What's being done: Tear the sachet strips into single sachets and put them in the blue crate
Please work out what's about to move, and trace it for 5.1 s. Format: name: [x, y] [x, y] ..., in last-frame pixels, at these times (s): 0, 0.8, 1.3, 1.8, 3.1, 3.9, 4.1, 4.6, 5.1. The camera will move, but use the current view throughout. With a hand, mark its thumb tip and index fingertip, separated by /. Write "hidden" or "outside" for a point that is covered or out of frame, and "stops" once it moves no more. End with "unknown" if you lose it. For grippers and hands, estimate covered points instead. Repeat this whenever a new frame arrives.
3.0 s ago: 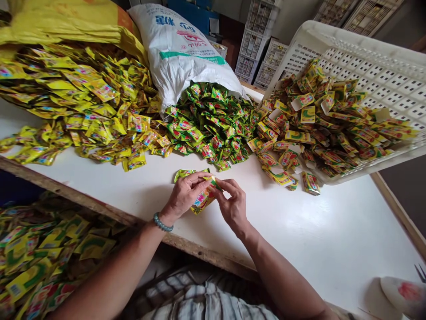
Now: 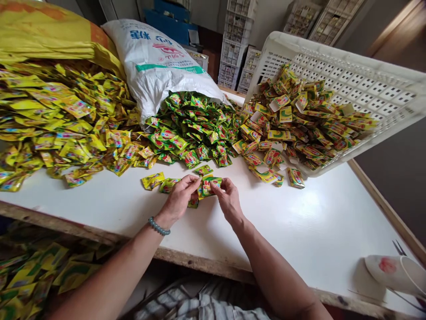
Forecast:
small yellow printed box: hidden hidden [207, 180] [201, 202] stops
small yellow printed box: hidden hidden [217, 207] [235, 204] stops
bunch of green and yellow sachets: [210, 186] hidden hidden hidden [228, 184] [234, 177] [227, 184] [220, 189] [214, 187]
left hand: [204, 180]/[200, 182] [204, 182]/[199, 182] [195, 184]/[184, 164] [209, 195]/[206, 192] [211, 197]/[206, 190] [209, 191]/[205, 188] [207, 190]/[205, 187] [212, 196]/[209, 193] [209, 194]/[206, 187]

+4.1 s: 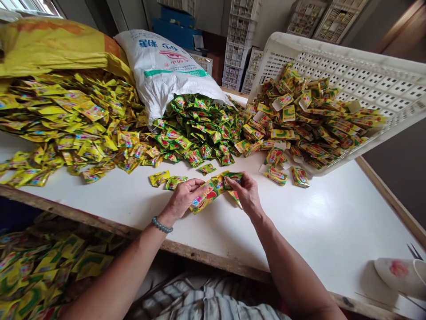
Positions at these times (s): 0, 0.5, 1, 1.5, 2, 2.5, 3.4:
bunch of green and yellow sachets: [230, 180] [223, 186] [217, 183] hidden hidden hidden hidden
left hand: [210, 186]/[208, 184] [215, 192]/[212, 189] [212, 190]/[210, 184] [212, 188]/[210, 183] [209, 184]/[207, 175] [207, 183]/[203, 172] [208, 186]/[204, 180]
right hand: [227, 178]/[232, 181] [218, 186]/[224, 193] [219, 179]/[221, 185] [214, 182]/[212, 191] [209, 185]/[209, 191] [210, 185]/[214, 179] [213, 186]/[210, 184]

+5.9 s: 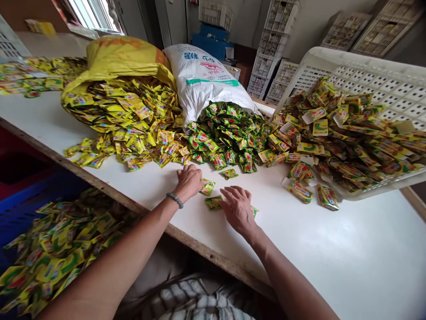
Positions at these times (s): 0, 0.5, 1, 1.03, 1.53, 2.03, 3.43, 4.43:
small yellow printed box: [252, 211] [239, 200] [250, 209] [250, 209] [256, 213] [256, 213] [245, 198] [245, 200]
green sachet: [207, 187] [218, 190] [230, 193] [231, 194] [246, 198] [262, 190] [263, 189] hidden
yellow sachet: [187, 168] [206, 181] [209, 179] [209, 177] [243, 199] [261, 192] [262, 189] hidden
left hand: [206, 181]/[201, 180] [217, 185]/[216, 179] [205, 183]/[209, 179] [207, 182]/[211, 179] [241, 193]/[242, 194] [259, 203]/[249, 177] [252, 198]/[248, 188] [254, 198]/[249, 190]
right hand: [222, 200]/[220, 191] [235, 193]/[237, 198] [245, 190]/[248, 193] [245, 189]/[248, 192] [245, 192]/[244, 192] [258, 187]/[263, 193] [254, 188]/[256, 194] [255, 191]/[253, 194]

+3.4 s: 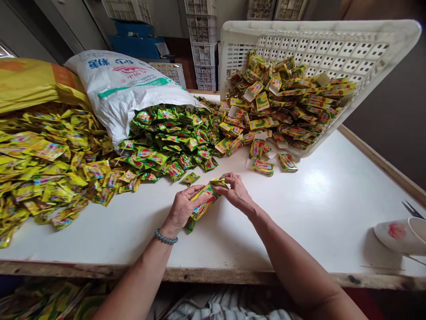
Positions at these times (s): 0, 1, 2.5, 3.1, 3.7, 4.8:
small yellow printed box: [202, 202] [202, 203] [195, 204] [196, 206] [156, 229] hidden
green sachet: [190, 225] [190, 225] [190, 225] [190, 225] [190, 225] [197, 231]
left hand: [211, 197]/[209, 187] [211, 197]/[210, 189] [199, 187]/[193, 183] [200, 190]/[196, 185] [164, 212]/[160, 208] [156, 182]/[157, 180]
right hand: [212, 185]/[218, 190] [213, 189]/[213, 192] [206, 186]/[202, 191] [209, 192]/[204, 191] [185, 215]/[178, 209] [199, 234]/[191, 223]

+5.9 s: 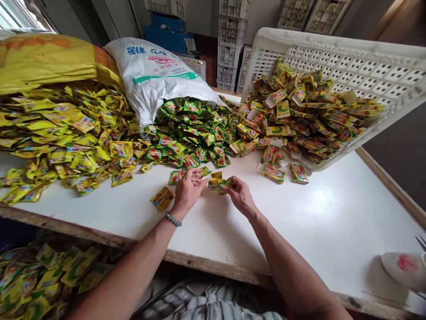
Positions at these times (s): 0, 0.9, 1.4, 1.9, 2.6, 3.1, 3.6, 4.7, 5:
small yellow printed box: [274, 173] [274, 173] [274, 173] [274, 173] [249, 179] [231, 182] [208, 191] [212, 206] [213, 204]
green sachet: [218, 185] [219, 183] [221, 185] [217, 183] [256, 167] [243, 182] [228, 186] stops
yellow sachet: [216, 177] [208, 177] [216, 186] [213, 184] hidden hidden hidden hidden hidden
left hand: [210, 179]/[202, 173] [209, 178]/[201, 176] [217, 190]/[214, 178] [218, 187]/[211, 177] [221, 187]/[214, 177] [220, 186]/[216, 188] [216, 183]/[210, 177] [226, 201]/[224, 195] [226, 198]/[224, 191]
right hand: [220, 185]/[227, 189] [224, 182]/[227, 185] [222, 181]/[227, 187] [219, 180]/[224, 186] [250, 165]/[254, 168] [235, 179]/[239, 182] [222, 185]/[225, 189] [226, 188]/[231, 186] [226, 185]/[232, 184]

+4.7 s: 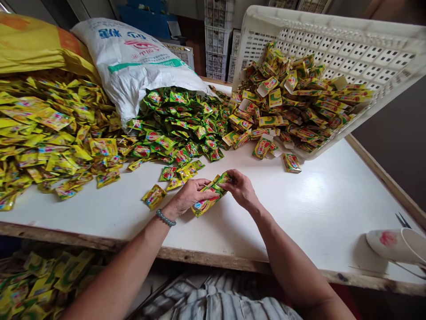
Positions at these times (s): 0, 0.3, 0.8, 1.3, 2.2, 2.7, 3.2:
small yellow printed box: [206, 201] [206, 199] [206, 197] [203, 196] [199, 185] [199, 190] [201, 193]
left hand: [220, 195]/[218, 189] [219, 192]/[217, 185] [219, 191]/[218, 182] [217, 192]/[216, 184] [205, 172]/[199, 165] [206, 175]/[202, 171] [208, 178]/[199, 172]
right hand: [220, 182]/[224, 179] [220, 179]/[226, 178] [219, 175]/[221, 181] [218, 181]/[222, 184] [212, 179]/[213, 172] [208, 182]/[214, 184] [210, 181]/[209, 184]

